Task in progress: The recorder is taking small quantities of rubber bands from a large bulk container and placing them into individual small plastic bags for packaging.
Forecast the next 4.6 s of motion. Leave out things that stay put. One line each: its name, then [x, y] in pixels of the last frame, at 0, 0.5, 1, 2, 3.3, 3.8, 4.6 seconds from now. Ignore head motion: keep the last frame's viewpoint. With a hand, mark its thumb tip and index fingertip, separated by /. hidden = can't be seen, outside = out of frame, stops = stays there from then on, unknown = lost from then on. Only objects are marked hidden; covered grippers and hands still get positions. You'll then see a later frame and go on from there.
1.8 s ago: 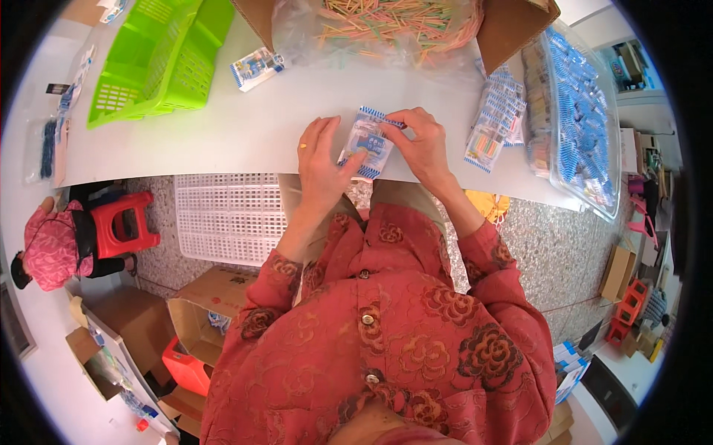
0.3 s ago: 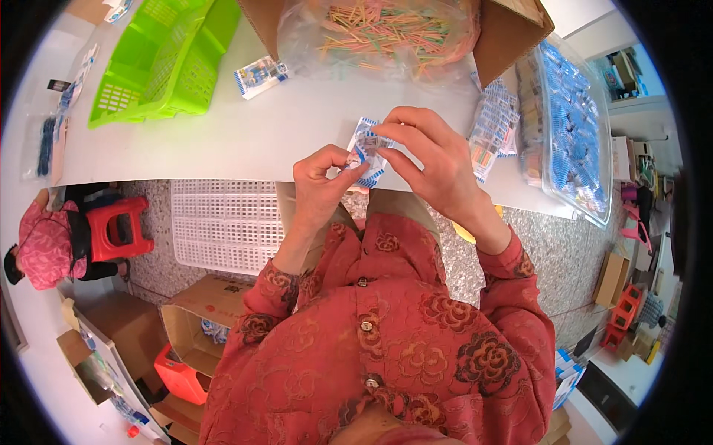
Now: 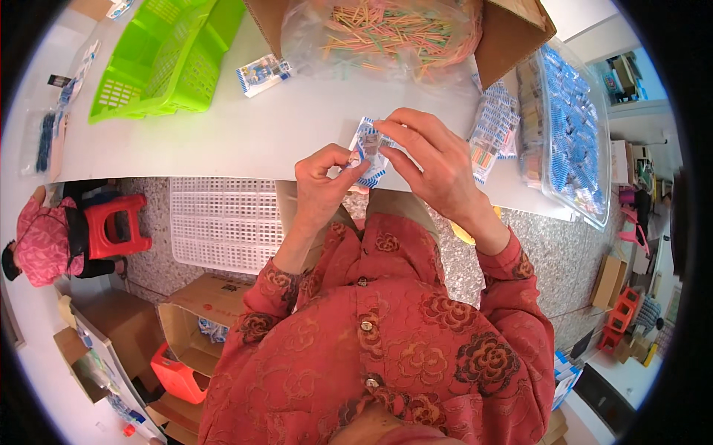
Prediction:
small blue-striped plastic bag: [370, 148] [368, 150] [370, 150] [377, 156] [367, 155] [370, 143] [331, 141]
left hand: [362, 164]/[358, 165] [365, 167]/[361, 170] [365, 164]/[360, 167] [370, 171]/[361, 173] [363, 154]/[361, 148] [370, 149]/[367, 144] [333, 154]/[329, 142]
right hand: [390, 150]/[384, 128] [386, 153]/[382, 139] [383, 158]/[385, 139] [387, 166]/[385, 150] [374, 157]/[377, 150] [372, 149]/[374, 138] [443, 39]/[440, 33]

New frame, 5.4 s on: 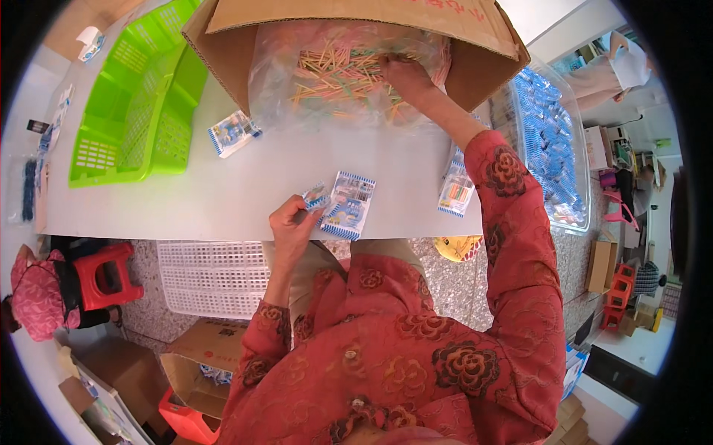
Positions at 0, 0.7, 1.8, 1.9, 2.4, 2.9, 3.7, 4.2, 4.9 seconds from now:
small blue-striped plastic bag: [315, 199] [317, 198] [348, 201] [352, 203] [351, 201] [344, 197] [356, 194] [426, 199] [460, 200]
bunch of pastel rubber bands: hidden hidden [380, 178] [378, 183] [372, 192] [343, 183] [350, 198] [419, 205] [456, 196]
left hand: [313, 212]/[311, 197] [313, 209]/[311, 194] [338, 206]/[334, 202] [339, 207]/[335, 202] [341, 210]/[338, 202] [347, 206]/[347, 194] [337, 196]/[338, 188] [339, 206]/[334, 189] [343, 213]/[326, 190]
right hand: [391, 74]/[385, 64] [403, 68]/[400, 62] [366, 185]/[366, 184] [364, 188]/[366, 186] [362, 200]/[362, 189] [366, 171]/[355, 151] [358, 192]/[350, 176] [418, 198]/[418, 180] [379, 190]/[384, 161]

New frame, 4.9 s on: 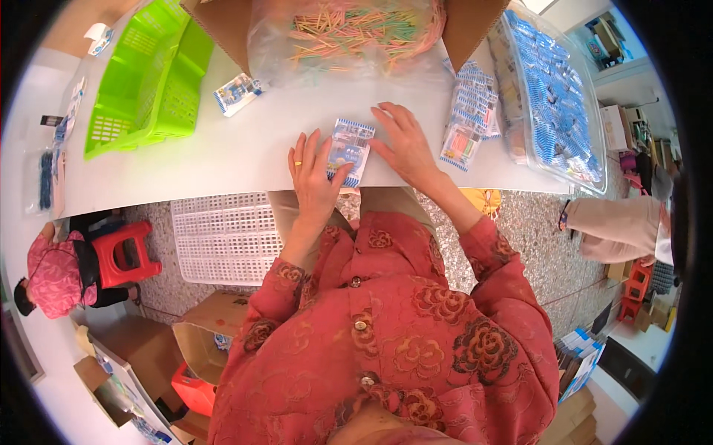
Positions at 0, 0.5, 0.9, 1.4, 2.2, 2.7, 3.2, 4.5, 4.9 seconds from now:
small blue-striped plastic bag: [349, 151] [345, 148] [346, 152] [331, 154] [308, 148] [306, 140] [300, 141] [306, 139] [307, 138]
left hand: [346, 165]/[327, 142] [348, 165]/[342, 148] [341, 159]/[331, 145] [335, 160]/[337, 159] [333, 162]/[326, 166] [316, 155]/[311, 160] [311, 153]/[304, 161] [316, 159]/[310, 163] [315, 157]/[308, 162]
right hand: [380, 140]/[383, 111] [362, 143]/[359, 122] [354, 136]/[355, 127] [346, 139]/[349, 133] [346, 152]/[331, 127] [339, 129]/[338, 121] [403, 40]/[389, 32] [398, 33]/[393, 25] [384, 34]/[382, 34]

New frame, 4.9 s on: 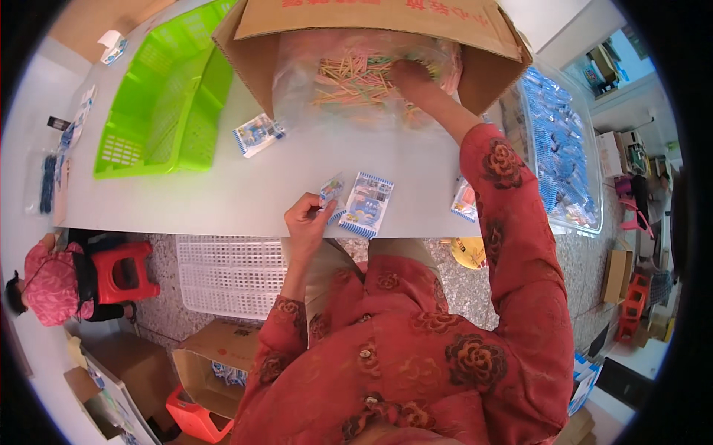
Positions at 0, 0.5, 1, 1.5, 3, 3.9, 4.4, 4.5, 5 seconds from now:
small blue-striped plastic bag: [330, 194] [327, 193] [323, 192] [342, 180] [348, 158] [323, 182] [317, 190] [306, 187] [283, 195]
bunch of pastel rubber bands: hidden hidden [423, 85] [405, 129] [350, 146] [325, 166] [316, 188] [305, 186] [282, 197]
single pink rubber band: hidden hidden hidden hidden [394, 174] [380, 126] hidden hidden hidden
left hand: [330, 204]/[323, 209] [327, 204]/[322, 208] [323, 201]/[318, 205] [343, 190]/[337, 192] [348, 174]/[346, 170] [324, 196]/[322, 184] [321, 202]/[317, 191] [310, 202]/[305, 189] [286, 208]/[278, 191]
right hand: [396, 78]/[394, 77] [400, 85]/[396, 80] [411, 83]/[414, 80] [397, 136]/[401, 134] [375, 131]/[370, 125] [381, 133]/[373, 116] [317, 172]/[309, 162] [315, 159]/[303, 149] [325, 164]/[324, 160]

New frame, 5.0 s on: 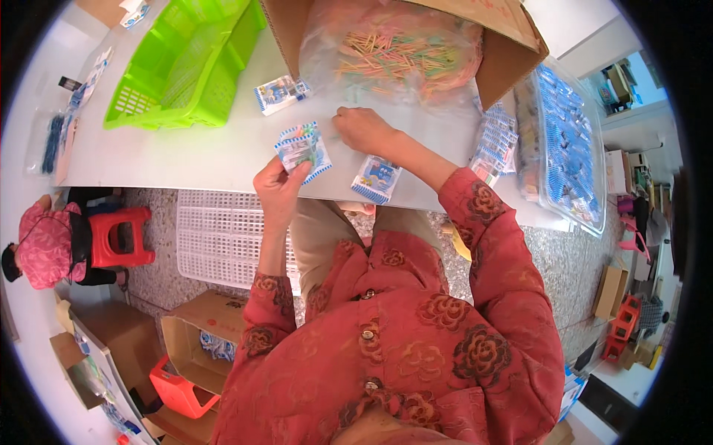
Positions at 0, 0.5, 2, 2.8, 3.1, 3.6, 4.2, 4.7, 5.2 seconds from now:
small blue-striped plastic bag: [303, 151] [330, 148] [371, 132] [382, 140] [402, 163] [476, 178] stops
bunch of pastel rubber bands: [302, 154] [331, 150] [375, 146] [386, 151] [431, 167] [475, 185] [478, 182] stops
left hand: [305, 164]/[299, 147] [333, 162]/[332, 150] [353, 148]/[352, 142] [369, 157]/[368, 152] [386, 176]/[381, 170] [362, 170]/[355, 154] [375, 181]/[363, 155] [378, 183]/[371, 158] [376, 175]/[369, 171]
right hand: [346, 132]/[345, 129] [363, 98]/[347, 72] [372, 146]/[361, 132] [382, 144]/[374, 134] [397, 168]/[392, 152] [472, 175]/[483, 161] [434, 170]/[442, 146] [392, 162]/[394, 142] [391, 161]/[392, 152]

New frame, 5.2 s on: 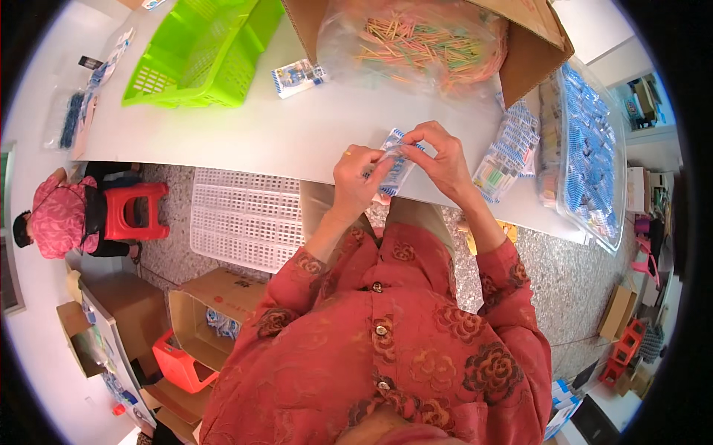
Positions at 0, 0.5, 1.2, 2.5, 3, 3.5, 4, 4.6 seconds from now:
small blue-striped plastic bag: [398, 157] [397, 156] [395, 150] [378, 162] [369, 142] stops
left hand: [388, 164]/[381, 159] [387, 168]/[380, 170] [383, 161]/[376, 163] [377, 161]/[378, 154] [369, 152]/[364, 152] stops
right hand: [404, 150]/[405, 141] [401, 150]/[403, 143] [404, 156]/[404, 135] [390, 167]/[390, 159] [446, 81]/[444, 71] [456, 62]/[451, 57] [450, 70]/[448, 62] [465, 58]/[460, 49]

